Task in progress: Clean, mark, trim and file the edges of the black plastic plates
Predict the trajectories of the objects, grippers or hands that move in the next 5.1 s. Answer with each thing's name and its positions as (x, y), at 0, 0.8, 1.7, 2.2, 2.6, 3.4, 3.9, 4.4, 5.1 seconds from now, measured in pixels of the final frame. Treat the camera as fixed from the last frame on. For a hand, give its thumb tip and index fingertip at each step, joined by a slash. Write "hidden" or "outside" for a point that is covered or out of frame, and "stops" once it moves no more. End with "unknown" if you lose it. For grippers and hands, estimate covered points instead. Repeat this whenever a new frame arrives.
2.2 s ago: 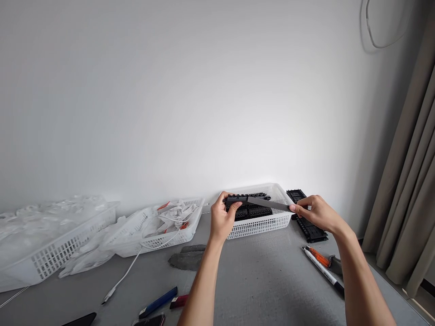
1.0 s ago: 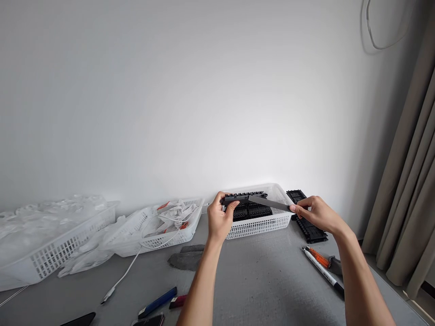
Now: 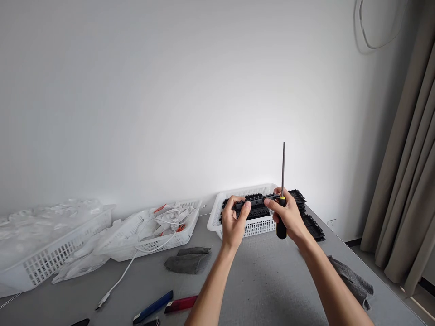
black plastic plate: (254, 201) (252, 198) (258, 203) (254, 211) (251, 206) (250, 207) (251, 207) (251, 207) (246, 205)
metal file with black and yellow handle: (282, 189) (282, 194) (290, 190) (295, 198) (361, 262) (362, 276) (334, 277) stops
gray wiping cloth: (352, 280) (352, 280) (352, 280) (352, 280) (352, 280) (352, 280) (327, 283) (326, 294) (268, 216)
left hand: (248, 202)/(247, 204) (250, 209)/(248, 206) (246, 198)/(248, 197) (248, 204)/(248, 199) (245, 199)/(241, 198) (245, 200)/(242, 198) (245, 200)/(240, 198) (244, 200)/(240, 198) (239, 199)/(233, 190)
right hand: (264, 202)/(274, 196) (273, 193)/(269, 187) (273, 191)/(273, 189) (294, 196)/(291, 182) (358, 256)/(356, 239) (379, 287)/(367, 275) (332, 277)/(329, 266) (334, 275)/(332, 265) (298, 199)/(296, 193)

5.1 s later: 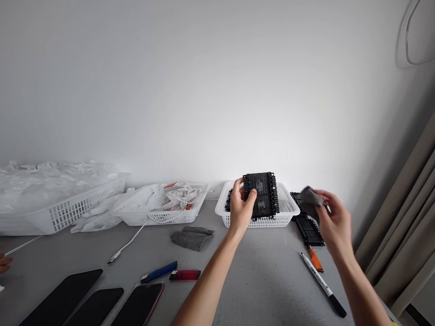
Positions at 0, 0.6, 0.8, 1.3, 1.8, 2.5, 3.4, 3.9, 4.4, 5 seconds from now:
black plastic plate: (261, 195) (255, 195) (257, 196) (243, 191) (250, 193) (244, 194) (242, 191) (241, 189) (237, 188) (243, 191)
gray wiping cloth: (311, 202) (280, 197) (285, 187) (261, 191) (274, 184) (276, 184) (269, 192) (262, 203) (252, 203) (256, 210)
left hand: (256, 188)/(250, 179) (247, 181)/(257, 183) (242, 178)/(259, 178) (229, 173)/(245, 169) (237, 174)/(253, 173) (236, 175)/(248, 174) unknown
right hand: (314, 199)/(311, 193) (282, 186)/(282, 178) (288, 188)/(284, 173) (265, 200)/(253, 190) (280, 194)/(271, 178) (280, 198)/(268, 182) (271, 202)/(259, 194) (265, 208)/(251, 210) (259, 212)/(246, 201) (261, 213)/(247, 205)

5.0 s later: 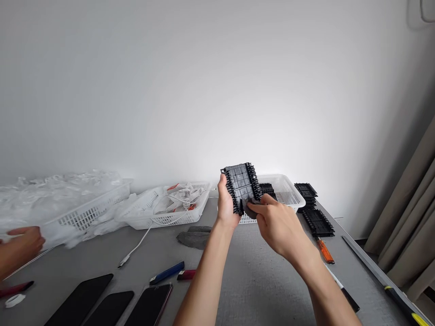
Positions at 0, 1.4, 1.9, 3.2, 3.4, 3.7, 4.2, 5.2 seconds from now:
black plastic plate: (241, 187) (248, 190) (253, 195) (234, 189) (234, 185) (243, 188) (250, 196) (250, 194)
gray wiping cloth: (250, 208) (250, 201) (258, 182) (251, 198) (251, 198) (268, 195) (268, 180) (278, 178)
left hand: (223, 172)/(242, 172) (234, 175)/(253, 176) (240, 177)/(257, 176) (222, 173)/(235, 169) (230, 173)/(239, 179) (242, 176)/(239, 175) (252, 181)/(249, 177) (234, 176)/(237, 177)
right hand: (261, 210)/(246, 202) (257, 207)/(244, 201) (266, 200)/(253, 179) (262, 207)/(245, 190) (260, 204)/(243, 187) (277, 196)/(262, 185) (274, 192)/(263, 175) (286, 188)/(275, 174)

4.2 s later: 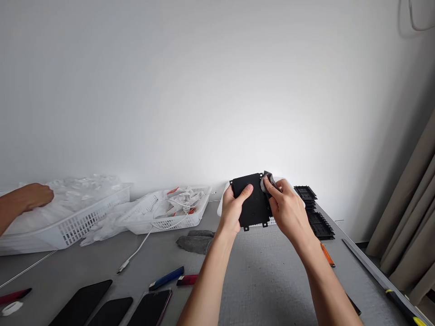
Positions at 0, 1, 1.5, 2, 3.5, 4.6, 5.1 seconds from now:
black plastic plate: (251, 200) (251, 197) (237, 193) (256, 205) (239, 177) (246, 179) (247, 179)
gray wiping cloth: (268, 184) (278, 182) (251, 199) (261, 185) (264, 203) (263, 185) (273, 185)
left hand: (253, 185)/(249, 181) (234, 180)/(237, 181) (221, 178)/(229, 181) (239, 181)/(247, 181) (235, 181)/(231, 181) (251, 186)/(248, 181) (252, 186)/(248, 183)
right hand: (275, 195)/(263, 178) (286, 191)/(275, 177) (265, 208)/(246, 201) (271, 198)/(258, 179) (268, 194)/(259, 182) (269, 197)/(259, 183) (283, 190)/(270, 189)

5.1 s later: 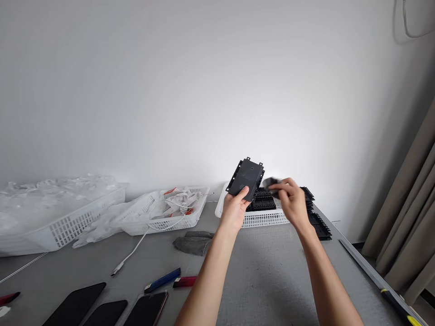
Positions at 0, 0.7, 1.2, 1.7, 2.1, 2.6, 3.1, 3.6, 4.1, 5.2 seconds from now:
black plastic plate: (245, 179) (266, 184) (263, 177) (254, 186) (247, 188) (259, 198) (250, 195) (249, 195) (257, 198) (249, 193)
gray wiping cloth: (271, 186) (276, 204) (275, 200) (280, 207) (277, 210) (263, 182) (253, 198) (252, 192) (266, 180) (259, 189)
left hand: (250, 187)/(247, 183) (252, 194)/(251, 176) (264, 193)/(253, 184) (243, 182)/(245, 183) (230, 177)/(250, 176) (247, 184)/(259, 183) (236, 180)/(256, 183) (235, 179)/(254, 182) (245, 184)/(257, 181) (236, 182)/(252, 179)
right hand: (281, 190)/(268, 189) (281, 180)/(278, 180) (285, 178)/(281, 176) (273, 185)/(270, 182) (270, 187)/(266, 185) (261, 192)/(254, 179) (262, 202)/(249, 195) (258, 203)/(246, 192) (270, 193)/(261, 179) (263, 197)/(253, 191)

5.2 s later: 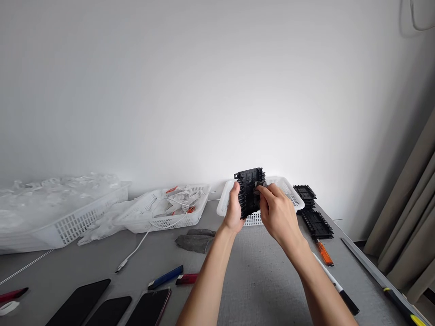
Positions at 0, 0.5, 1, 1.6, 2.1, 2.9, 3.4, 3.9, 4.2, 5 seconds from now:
black plastic plate: (250, 192) (252, 193) (256, 195) (248, 192) (247, 191) (244, 190) (243, 190) (240, 190) (247, 192) (243, 188)
gray wiping cloth: (260, 187) (259, 188) (258, 193) (263, 190) (259, 192) (255, 194) (251, 196) (243, 207) (259, 204) (317, 224)
left hand: (237, 181)/(253, 178) (240, 184)/(252, 180) (245, 183)/(258, 184) (234, 178)/(254, 177) (232, 178)/(250, 180) (229, 176)/(247, 178) (228, 177)/(246, 177) (225, 176)/(244, 177) (234, 177)/(253, 180) (228, 175)/(248, 174)
right hand: (264, 196)/(254, 190) (262, 196)/(252, 194) (259, 199)/(248, 198) (268, 195)/(258, 191) (259, 201)/(250, 193) (255, 203)/(247, 191) (255, 204)/(245, 192) (251, 218)/(235, 216) (263, 207)/(255, 212) (320, 215)/(314, 203)

